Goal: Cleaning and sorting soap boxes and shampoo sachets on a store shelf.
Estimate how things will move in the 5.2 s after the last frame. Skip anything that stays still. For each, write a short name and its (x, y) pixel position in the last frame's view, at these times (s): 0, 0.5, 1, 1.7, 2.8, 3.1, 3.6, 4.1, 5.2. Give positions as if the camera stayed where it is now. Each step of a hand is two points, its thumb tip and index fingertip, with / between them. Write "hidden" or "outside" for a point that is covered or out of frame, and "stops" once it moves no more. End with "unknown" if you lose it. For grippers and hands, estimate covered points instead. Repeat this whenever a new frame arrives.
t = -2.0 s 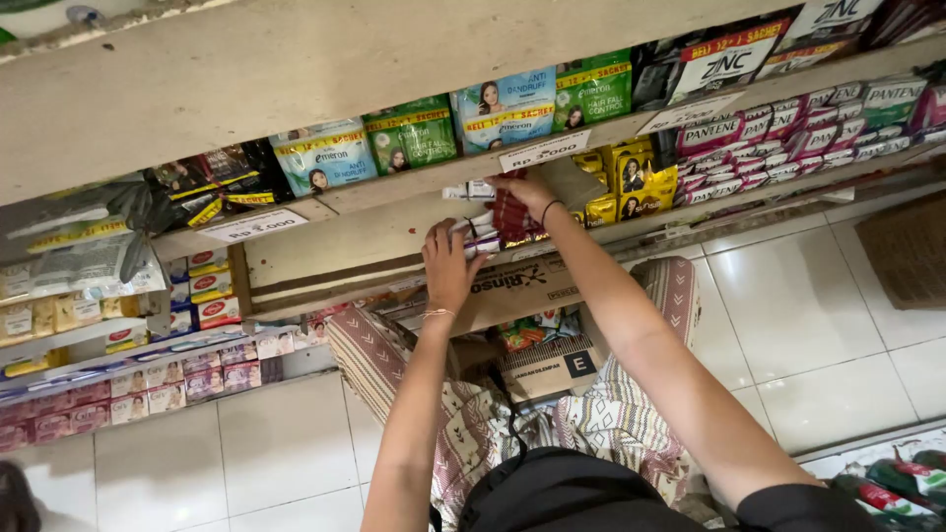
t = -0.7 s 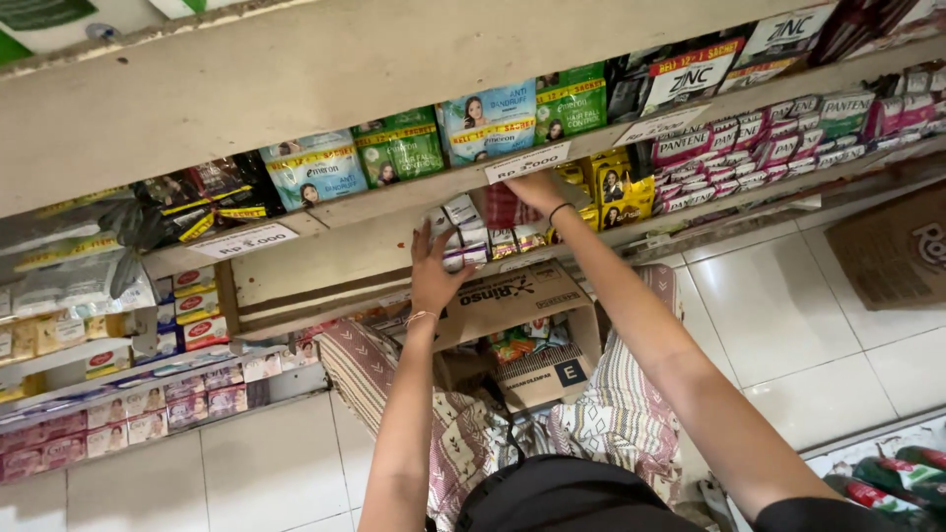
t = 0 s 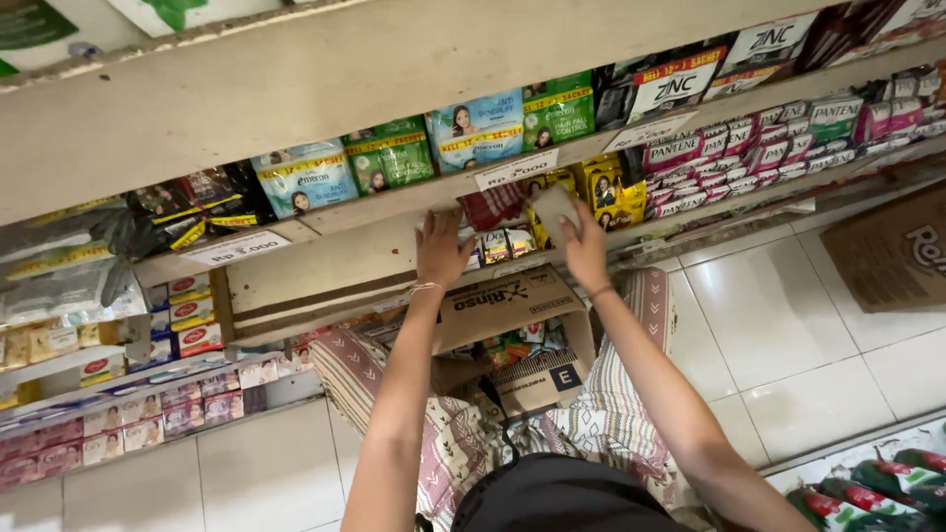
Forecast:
grey-beige cloth: (554, 211) (603, 310) (539, 385) hidden hidden (477, 372) (499, 370) (488, 378) (400, 396)
banded bundle of white Dove sachets: hidden hidden hidden hidden hidden hidden (469, 349) (436, 392) (444, 421)
left hand: (476, 237)/(459, 207) (467, 258)/(448, 226) (465, 363)/(462, 352) (467, 369)/(463, 356) (455, 359)/(444, 350) (454, 357)/(444, 348) (446, 358)/(438, 353) (399, 381)/(440, 357) (402, 402)/(433, 382)
right hand: (562, 220)/(569, 193) (632, 314)/(620, 296) (525, 358)/(528, 357) (457, 326)/(471, 322) (468, 354)/(475, 348) (464, 352)/(478, 345) (488, 338)/(485, 341) (490, 354)/(492, 343) (414, 393)/(420, 377)

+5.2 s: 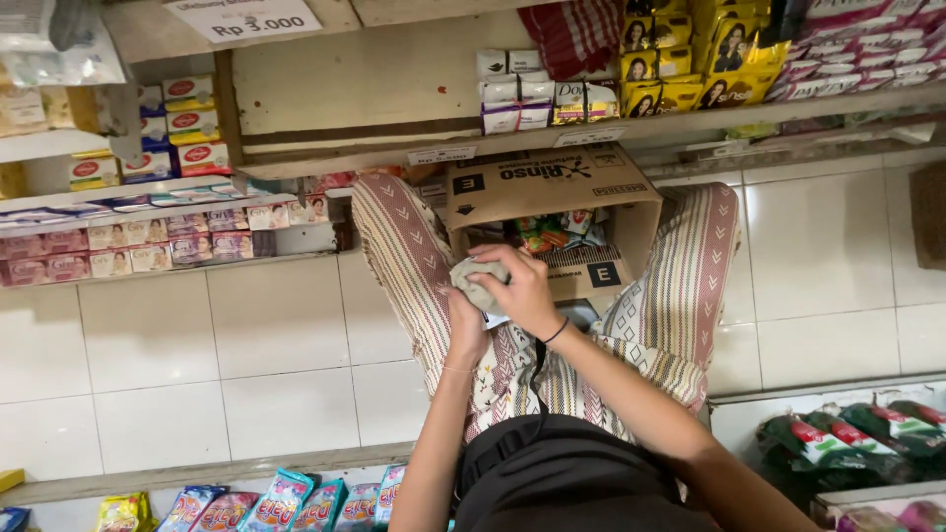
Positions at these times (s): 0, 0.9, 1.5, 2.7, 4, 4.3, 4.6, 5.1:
grey-beige cloth: (477, 281) (451, 284) (463, 277) (474, 263) (480, 339) (482, 293) (477, 312) (468, 292)
banded bundle of white Dove sachets: (488, 307) (478, 309) (471, 310) (479, 305) (452, 276) (447, 273) (455, 272) (443, 267)
left hand: (446, 281)/(479, 264) (440, 284)/(442, 265) (431, 284)/(457, 279) (458, 284)/(474, 283) (413, 259)/(457, 240) (421, 260)/(448, 237) (428, 260)/(457, 240) (424, 261)/(446, 239)
right hand: (473, 275)/(482, 259) (434, 319)/(445, 256) (464, 278)/(465, 250) (474, 265)/(481, 242) (488, 347)/(472, 336) (475, 310)/(468, 282) (494, 329)/(454, 306) (478, 300)/(452, 277)

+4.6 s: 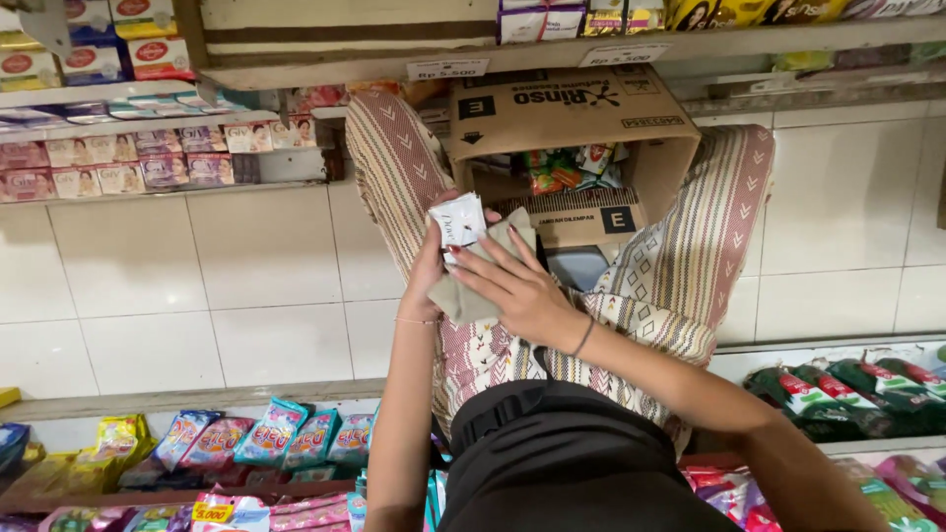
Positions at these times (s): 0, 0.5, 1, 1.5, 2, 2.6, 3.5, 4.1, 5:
grey-beige cloth: (480, 273) (473, 252) (497, 309) (448, 249) (489, 303) (536, 268) (625, 284) (595, 298) (618, 307)
banded bundle of white Dove sachets: (458, 228) (445, 221) (455, 238) (458, 241) (461, 244) (520, 245) (588, 263) (565, 240) (551, 259)
left hand: (429, 213)/(461, 191) (424, 214)/(450, 189) (416, 217)/(458, 188) (391, 221)/(442, 191) (424, 213)/(467, 187) (498, 219)/(521, 218) (581, 237)/(610, 225) (547, 227)/(593, 205) (511, 220)/(586, 201)
right hand: (498, 292)/(457, 266) (483, 261)/(456, 235) (517, 330)/(476, 310) (460, 274)/(411, 244) (518, 339)/(464, 311) (560, 271)/(543, 221) (637, 301)/(642, 232) (637, 301)/(612, 233) (656, 384)/(616, 273)

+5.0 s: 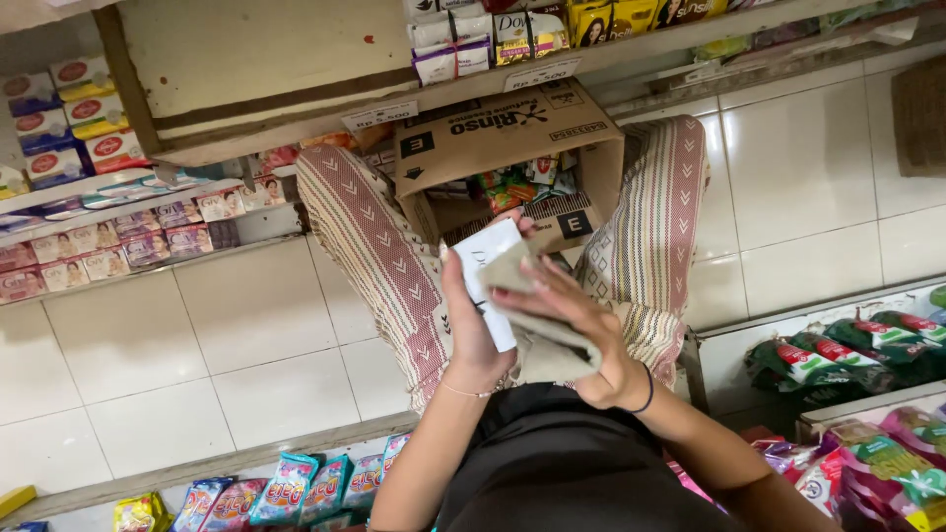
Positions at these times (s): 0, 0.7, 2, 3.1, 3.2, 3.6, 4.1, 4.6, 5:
grey-beige cloth: (541, 313) (556, 324) (573, 282) (623, 215) (635, 216) (538, 284) (665, 213) (650, 232) (623, 259)
banded bundle of white Dove sachets: (489, 276) (506, 275) (537, 306) (541, 279) (535, 273) (537, 279) (538, 288) (550, 299) (541, 283)
left hand: (444, 247)/(513, 216) (467, 252)/(529, 221) (506, 258)/(532, 248) (569, 296)/(550, 261) (555, 289)/(541, 251) (552, 315)/(541, 270) (544, 292)/(538, 266) (571, 304)/(553, 278) (555, 276)/(544, 262)
right hand: (584, 380)/(537, 281) (587, 365)/(552, 283) (533, 319)/(568, 232) (587, 225)/(597, 203) (607, 221)/(595, 194) (542, 291)/(541, 250) (632, 227)/(661, 190) (613, 236)/(658, 207) (591, 273)/(609, 242)

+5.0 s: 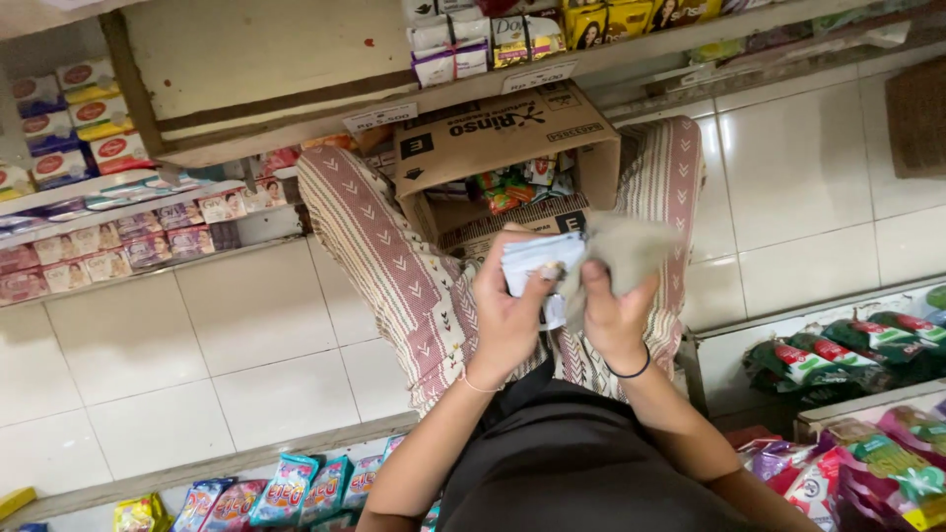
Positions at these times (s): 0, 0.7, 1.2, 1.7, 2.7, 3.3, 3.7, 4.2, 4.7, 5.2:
grey-beige cloth: (624, 251) (680, 244) (629, 289) (574, 296) (648, 307) (596, 261) (540, 307) (538, 278) (496, 129) outside
banded bundle of white Dove sachets: (542, 273) (537, 276) (502, 243) (505, 238) (515, 273) (543, 309) (495, 277) (503, 288) (434, 281) (404, 257)
left hand: (556, 266)/(546, 253) (532, 253)/(533, 243) (481, 226)/(489, 198) (506, 224)/(517, 193) (502, 239)/(490, 194) (535, 285)/(527, 238) (479, 248)/(468, 216) (503, 263)/(497, 241) (419, 257)/(415, 225) (395, 250)/(391, 224)
right hand: (592, 265)/(609, 234) (636, 259)/(655, 230) (591, 291)/(612, 264) (540, 291)/(576, 269) (578, 337)/(615, 273) (567, 249)/(622, 229) (518, 340)/(561, 270) (504, 294)/(556, 251) (531, 152)/(548, 111) (580, 16)/outside

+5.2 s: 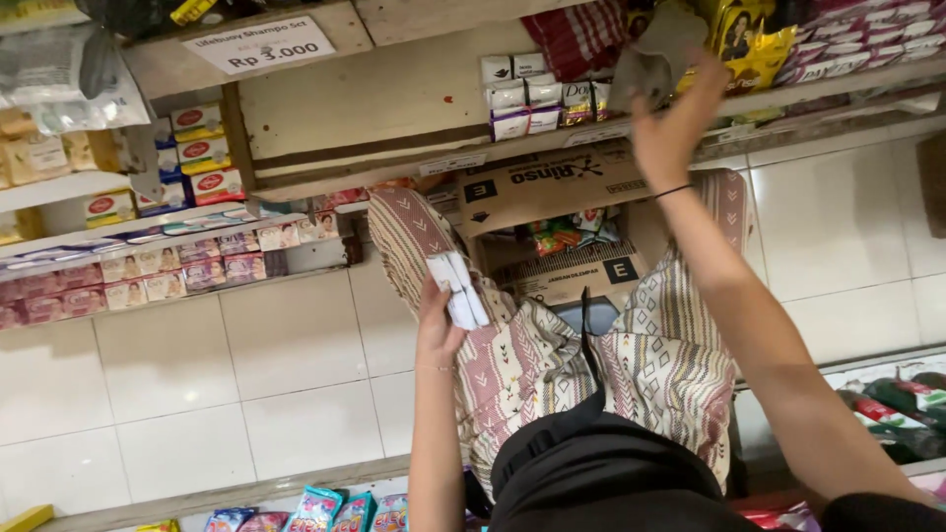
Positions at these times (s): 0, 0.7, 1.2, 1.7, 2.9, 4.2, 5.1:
red checkered cloth: (576, 37) (574, 103) (465, 265) (483, 288) (484, 272) (604, 296) (776, 304)
banded bundle of white Dove sachets: (458, 290) (442, 279) (453, 269) (464, 259) (466, 267) (567, 277) (678, 324)
left hand: (451, 282)/(448, 258) (406, 265)/(438, 232) (450, 269)/(480, 248) (433, 253)/(461, 225) (429, 256)/(466, 224) (565, 307)/(578, 262) (684, 340)/(670, 300)
right hand: (642, 88)/(691, 47) (634, 91)/(648, 55) (454, 338)/(476, 242) (502, 303)/(488, 270) (488, 271)/(485, 249) (595, 307)/(587, 284) (696, 304)/(711, 287)

